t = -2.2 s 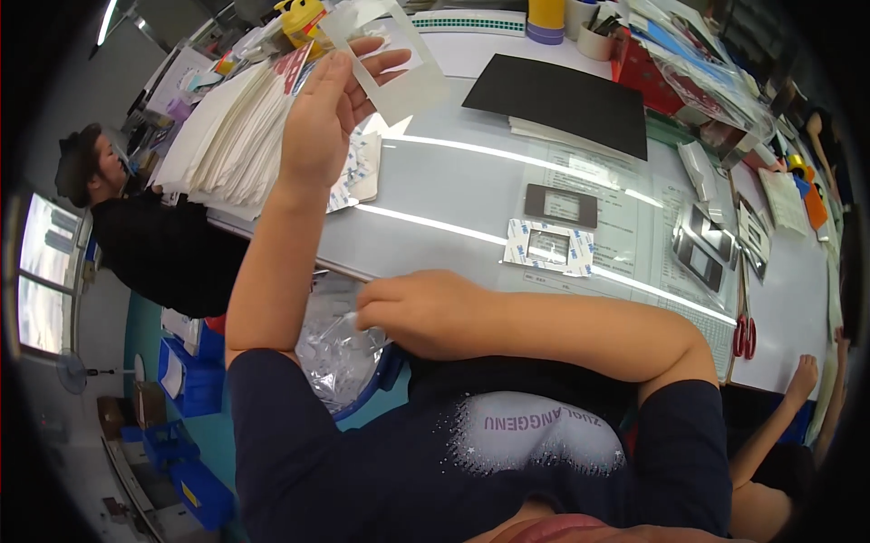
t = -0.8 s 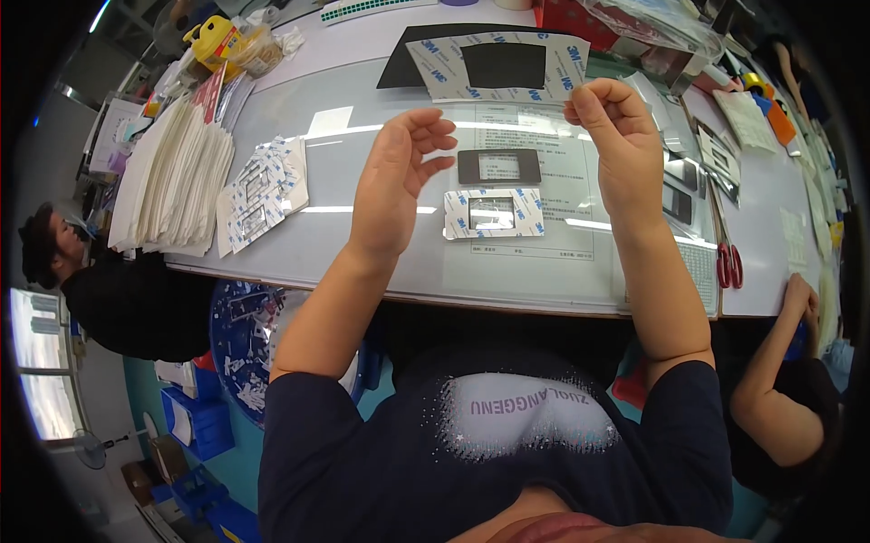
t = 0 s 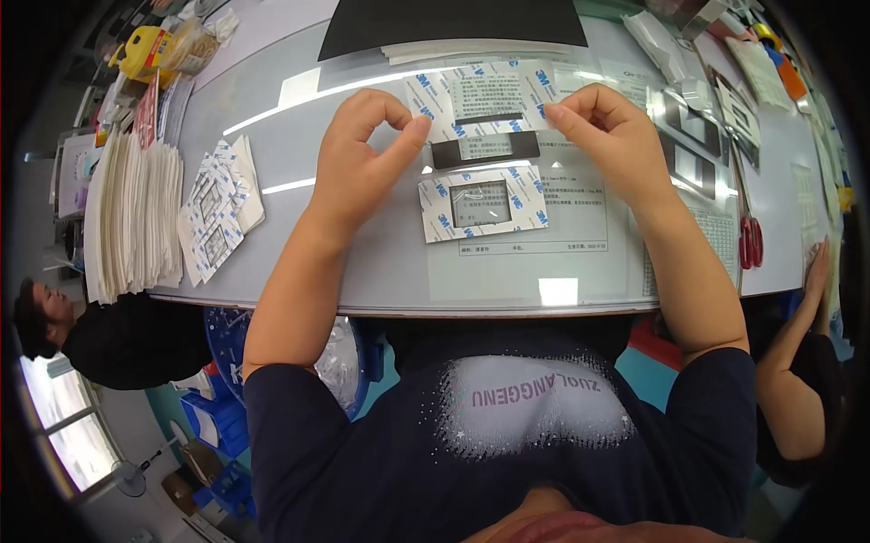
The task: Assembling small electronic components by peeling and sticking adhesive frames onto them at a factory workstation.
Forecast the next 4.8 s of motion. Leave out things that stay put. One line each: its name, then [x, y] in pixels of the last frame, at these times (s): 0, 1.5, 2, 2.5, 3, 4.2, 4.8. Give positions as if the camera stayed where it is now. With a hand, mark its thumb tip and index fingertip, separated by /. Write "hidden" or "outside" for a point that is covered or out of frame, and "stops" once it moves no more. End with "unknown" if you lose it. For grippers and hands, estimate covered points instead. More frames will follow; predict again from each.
white 3M adhesive frame: [483, 99] [474, 117] [476, 117] [475, 116] [475, 118] [497, 146] [497, 146]
left hand: [428, 129]/[406, 132] [429, 178]/[413, 169] [430, 183]/[411, 172] [429, 182]/[411, 171] [429, 178]/[434, 153] [435, 157]/[445, 113] [409, 126]/[411, 93]

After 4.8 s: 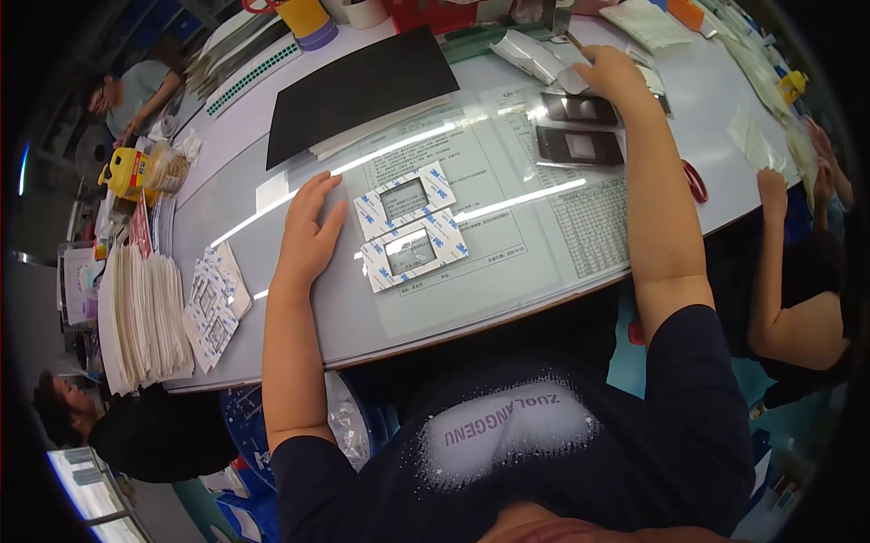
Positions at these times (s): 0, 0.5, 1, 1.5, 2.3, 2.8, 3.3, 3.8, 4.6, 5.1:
small clear protective film: hidden [489, 64] [408, 228] [401, 228] [399, 227] [407, 204] [416, 183] [400, 189] [396, 203] [401, 200]
small white backing paper: hidden [490, 65] [407, 233] [396, 232] [394, 235] [369, 298] hidden hidden hidden hidden
left hand: [342, 206]/[338, 179] [370, 199]/[370, 167] [403, 226]/[414, 203] [392, 226]/[408, 212] [352, 196]/[404, 204] [351, 282]/[359, 307] [269, 363]/[262, 352] [353, 202]/[353, 197] [361, 224]/[363, 214] [375, 237]/[388, 218]
right hand: [572, 67]/[584, 51] [507, 68]/[502, 58] [425, 205]/[405, 191] [431, 206]/[415, 198] [420, 208]/[412, 201] [430, 206]/[418, 199] [426, 173]/[424, 169] [427, 168]/[432, 164] [429, 174]/[433, 172] [431, 175]/[433, 175]

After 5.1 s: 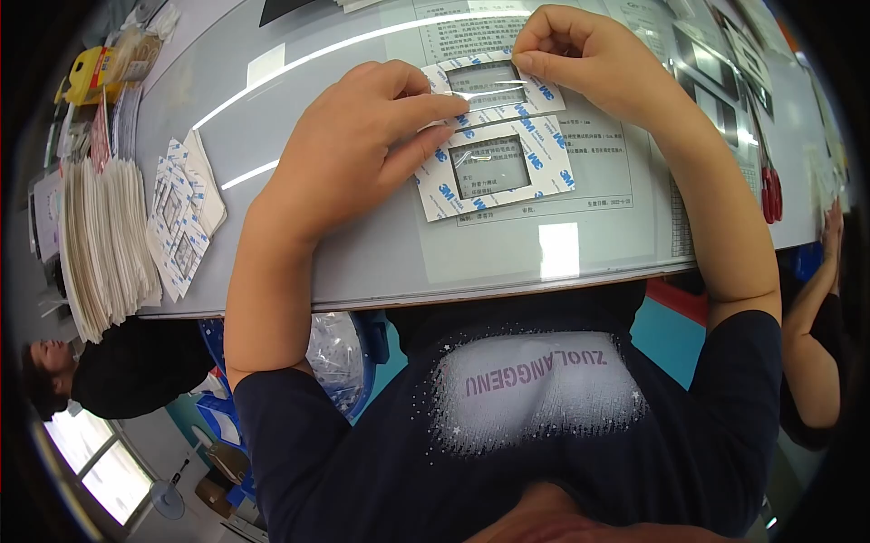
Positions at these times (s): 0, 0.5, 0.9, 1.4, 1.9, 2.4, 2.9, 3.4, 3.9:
small clear protective film: hidden hidden hidden outside outside [506, 147] [504, 177] [509, 177] [497, 195]
small white backing paper: hidden hidden hidden outside outside [503, 152] [502, 182] [506, 182] [493, 207]
left hand: [430, 130]/[456, 106] [435, 131]/[452, 95] [414, 111]/[434, 80] [383, 94]/[401, 67] [472, 86]/[504, 58] [502, 134]/[521, 127] [503, 171]/[531, 151] [502, 167]/[527, 150] [446, 92]/[504, 114]
right hand: [531, 63]/[532, 64] [540, 73]/[531, 53] [707, 8]/outside outside [630, 8]/[645, 3] [553, 115]/[538, 85] [556, 138]/[538, 127] [559, 140]/[552, 131] [568, 175]/[567, 167]

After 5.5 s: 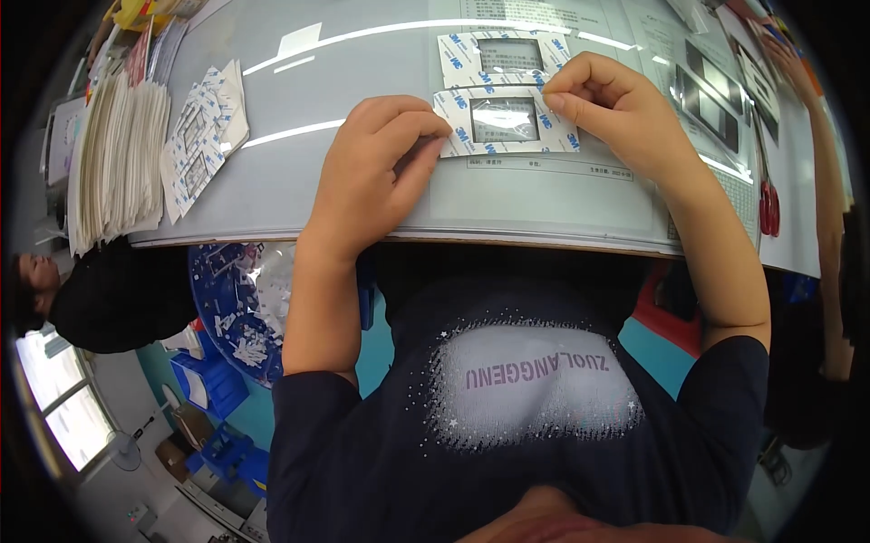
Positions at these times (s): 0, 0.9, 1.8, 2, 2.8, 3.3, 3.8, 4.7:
white 3M adhesive frame: [507, 57] [507, 57] [507, 57] [507, 57] [505, 50] [190, 82] [220, 95] [209, 104]
panel covered with 3M adhesive frame: [504, 119] [504, 119] [504, 119] [504, 119] [492, 115] [212, 129] [223, 136] [196, 146]
small clear protective film: [510, 57] [510, 57] [510, 57] [510, 57] [500, 52] [194, 81] hidden hidden
small clear protective film: [503, 117] [503, 122] [502, 122] [502, 122] [493, 115] [213, 128] hidden hidden
right hand: [551, 104]/[549, 101] [543, 103]/[543, 98] [538, 124]/[519, 96] [545, 130]/[529, 97] [555, 106]/[539, 78] [586, 67]/[573, 23] [756, 101]/[765, 75] [721, 150]/[726, 133]

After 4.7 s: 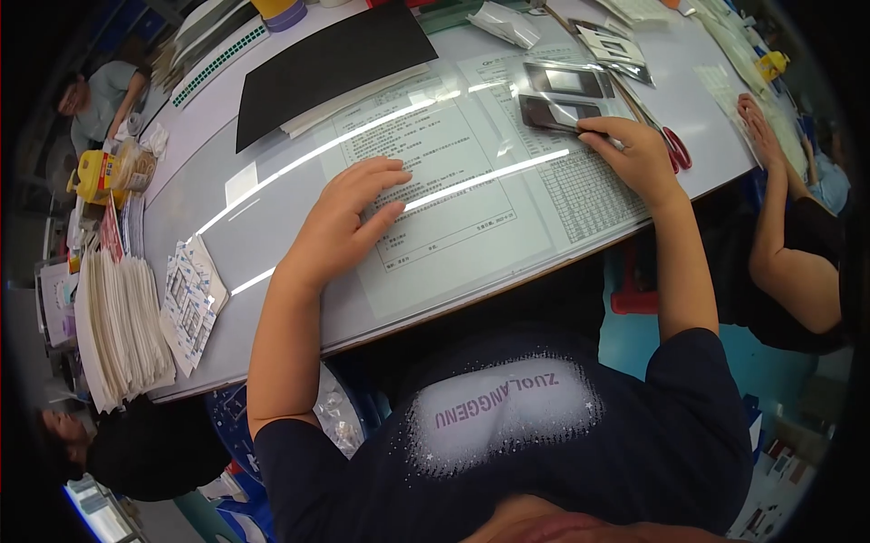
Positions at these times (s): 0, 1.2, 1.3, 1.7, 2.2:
black windowed panel: [559, 114] [386, 239] stops
black windowed panel: [564, 80] [369, 197] stops
left hand: [397, 207]/[403, 177] [343, 218]/[312, 162] [345, 218]/[313, 161] unknown
right hand: [591, 135]/[588, 117] [355, 189]/[342, 179] [355, 188]/[338, 180] [352, 186]/[345, 175] [358, 188]/[360, 179]

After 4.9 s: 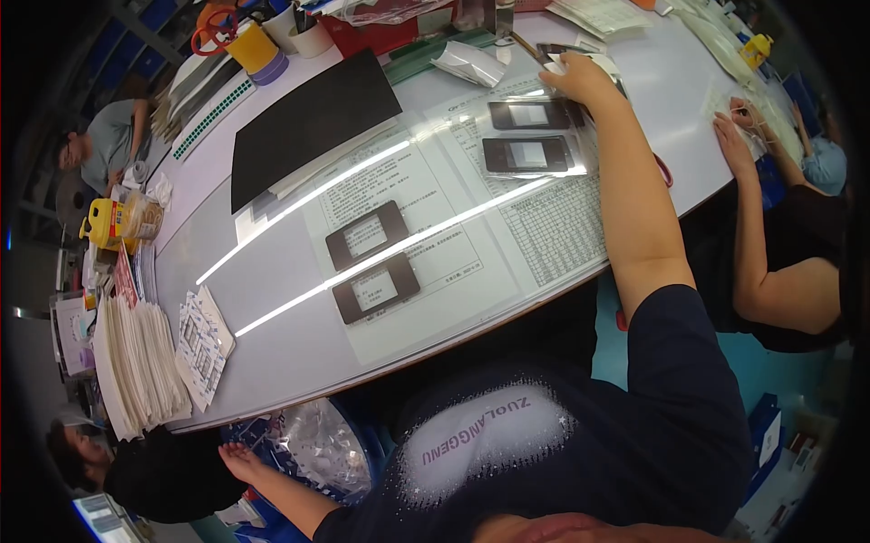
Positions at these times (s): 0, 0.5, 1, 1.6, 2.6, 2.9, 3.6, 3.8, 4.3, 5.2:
white 3M adhesive frame: hidden hidden hidden [605, 46] [284, 177] [309, 210] [340, 243] [335, 233] stops
left hand: [219, 445]/[221, 441] [259, 358]/[245, 341] [294, 345]/[294, 331] [295, 343]/[297, 330] [229, 200]/[255, 186] [266, 212]/[281, 209] [307, 237]/[335, 212] [303, 223]/[339, 209] [310, 227]/[342, 212] [305, 219]/[345, 205]
right hand: [550, 72]/[558, 58] [590, 33]/[592, 28] [586, 43]/[584, 44] [608, 45]/[607, 36] [352, 142]/[326, 155] [342, 214]/[314, 216] [338, 227]/[302, 207] [340, 210]/[313, 202] stops

